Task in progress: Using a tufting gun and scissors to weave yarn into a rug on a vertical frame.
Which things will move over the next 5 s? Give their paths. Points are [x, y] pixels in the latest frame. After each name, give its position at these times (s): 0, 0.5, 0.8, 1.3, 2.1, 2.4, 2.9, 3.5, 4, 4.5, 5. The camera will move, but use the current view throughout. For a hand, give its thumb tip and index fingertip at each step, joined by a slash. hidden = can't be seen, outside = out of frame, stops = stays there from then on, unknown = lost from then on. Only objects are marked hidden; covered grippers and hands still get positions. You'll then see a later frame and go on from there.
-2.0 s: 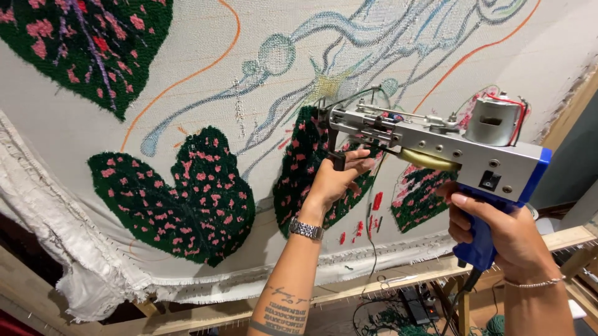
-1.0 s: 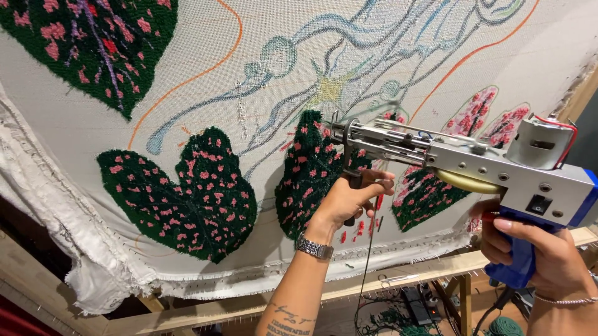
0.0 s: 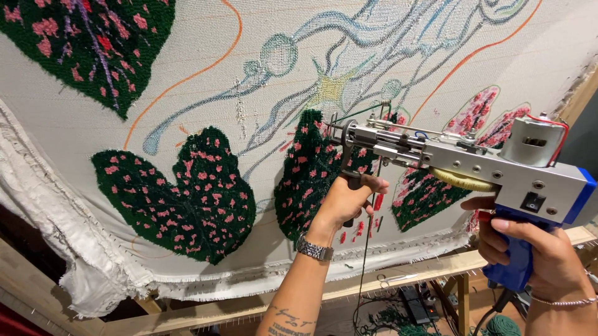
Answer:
silver and blue tufting gun: [477, 172] [467, 167] [462, 165] [441, 155] [472, 167] [488, 171] [498, 181] [491, 194] [481, 197] [475, 198] [469, 200]
left hand: [372, 184]/[381, 185] [375, 184]/[379, 188] [376, 179]/[376, 184] [371, 167]/[370, 171] [381, 172]/[375, 150] [385, 181]/[399, 178] [323, 126]/[340, 133] [331, 139]/[321, 115] [318, 137]/[305, 89] [322, 141]/[294, 80] [276, 111]/[288, 85]
right hand: [498, 222]/[472, 207] [490, 218]/[463, 207] [484, 215]/[461, 205] [458, 206]/[443, 202] [491, 218]/[464, 200] [513, 227]/[482, 205] [521, 248]/[509, 250] [517, 261]/[494, 248] [505, 263]/[477, 246] [502, 263]/[471, 245] [495, 265]/[467, 248]

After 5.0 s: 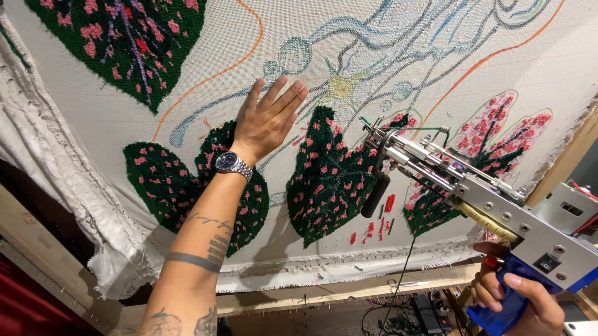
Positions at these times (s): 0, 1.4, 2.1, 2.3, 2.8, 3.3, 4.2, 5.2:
silver and blue tufting gun: [489, 207] [475, 230] [473, 226] [477, 225] [483, 224] [455, 182] [431, 168] [386, 184]
left hand: [294, 113]/[307, 88] [388, 221]/[388, 209] [389, 217]/[391, 222] [389, 220]/[387, 227] [388, 225]/[384, 227] [370, 181]/[370, 179] [363, 172]/[362, 174] [339, 169]/[332, 169]
right hand: [514, 276]/[485, 257] [499, 286]/[470, 273] [505, 285]/[478, 272] [509, 287]/[478, 271] [516, 289]/[486, 271] [484, 245]/[455, 226] [454, 228]/[433, 213] [379, 229]/[378, 219]

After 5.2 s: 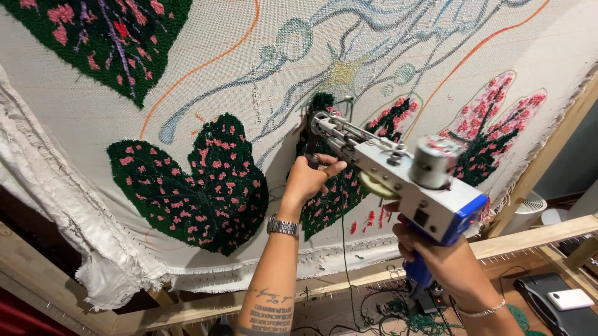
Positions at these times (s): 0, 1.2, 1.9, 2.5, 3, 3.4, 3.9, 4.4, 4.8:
silver and blue tufting gun: [397, 179] [393, 174] [426, 170] [500, 177] [487, 181] [472, 181] [461, 175] [452, 170] [431, 161]
left hand: [344, 165]/[335, 164] [333, 158]/[319, 158] [359, 163]/[354, 154] [400, 162]/[408, 164] [320, 119]/[317, 130] [343, 178]/[348, 164] [379, 181]/[382, 185] [377, 185]/[373, 187] [374, 171]/[370, 164]
right hand: [396, 228]/[393, 218] [387, 226]/[381, 218] [434, 229]/[421, 215] [518, 246]/[486, 223] [511, 250]/[484, 225] [495, 248]/[471, 226] [483, 241]/[461, 218] [475, 232]/[452, 212] [449, 221]/[431, 204]

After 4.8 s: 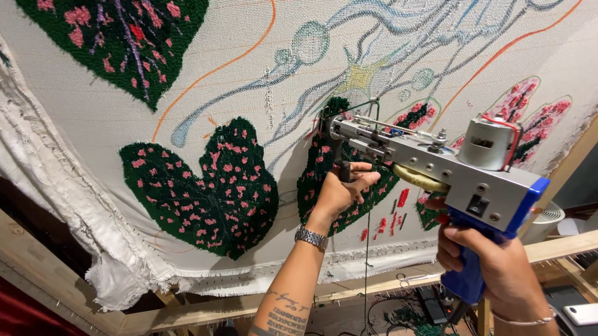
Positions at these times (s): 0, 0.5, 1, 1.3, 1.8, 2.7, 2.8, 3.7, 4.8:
silver and blue tufting gun: [434, 169] [405, 162] [395, 170] [414, 165] [419, 159] [497, 173] [506, 171] [510, 181] [505, 187]
left hand: [376, 177]/[372, 170] [358, 164]/[355, 159] [347, 163]/[344, 154] [350, 164]/[348, 158] [353, 160]/[351, 150] [395, 169]/[405, 171] [399, 165]/[407, 167] [308, 124]/[306, 122] [307, 116]/[305, 114]
right hand: [450, 231]/[432, 212] [418, 217]/[409, 209] [407, 223]/[402, 209] [425, 222]/[412, 211] [432, 218]/[421, 204] [526, 243]/[493, 218] [532, 244]/[494, 218] [541, 258]/[500, 233] [542, 260]/[505, 243]

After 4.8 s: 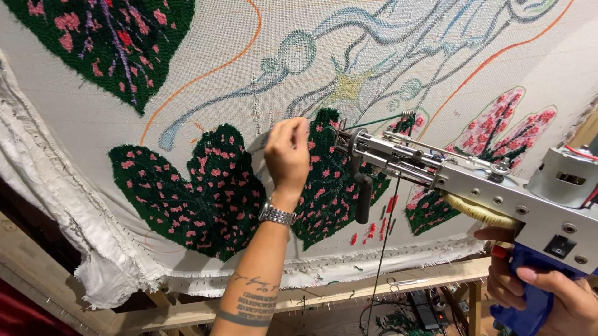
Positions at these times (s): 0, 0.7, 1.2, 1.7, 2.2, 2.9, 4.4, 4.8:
silver and blue tufting gun: [495, 199] [471, 211] [512, 228] [525, 227] [529, 223] [480, 227] stops
left hand: [302, 124]/[300, 122] [370, 222]/[376, 207] [312, 172]/[325, 163] [318, 155]/[326, 145] [330, 160]/[346, 161] [384, 226]/[383, 217] [383, 223]/[381, 229] [383, 220]/[385, 225]
right hand: [529, 273]/[495, 255] [511, 277]/[478, 261] [554, 313]/[502, 281] [571, 311]/[514, 280] [571, 304]/[512, 275] [503, 290]/[480, 284] [521, 278]/[514, 273] [520, 280]/[515, 270]

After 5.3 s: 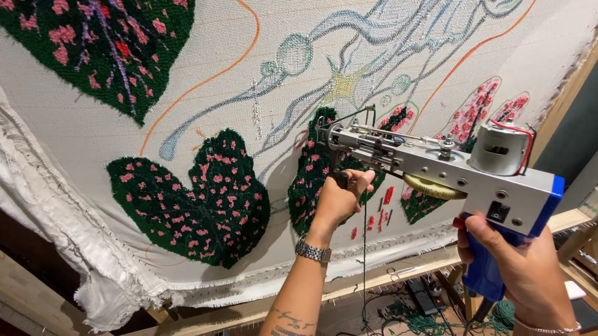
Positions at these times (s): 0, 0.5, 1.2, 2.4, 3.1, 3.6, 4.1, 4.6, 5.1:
silver and blue tufting gun: [443, 175] [429, 168] [437, 180] [405, 172] [388, 174] [395, 170] [458, 178] [462, 192] [394, 206]
left hand: [372, 174]/[371, 183] [364, 169]/[364, 178] [367, 173]/[367, 173] [352, 161]/[354, 160] [340, 159]/[340, 155] [345, 156]/[342, 149] [375, 173]/[384, 163] [377, 176]/[385, 179] [311, 218]/[324, 223]
right hand: [473, 218]/[475, 212] [455, 208]/[457, 209] [461, 220]/[463, 212] [414, 215]/[421, 205] [393, 214]/[396, 213] [405, 209]/[405, 205] [487, 229]/[463, 216] [480, 245]/[472, 231] [475, 194]/[432, 186]

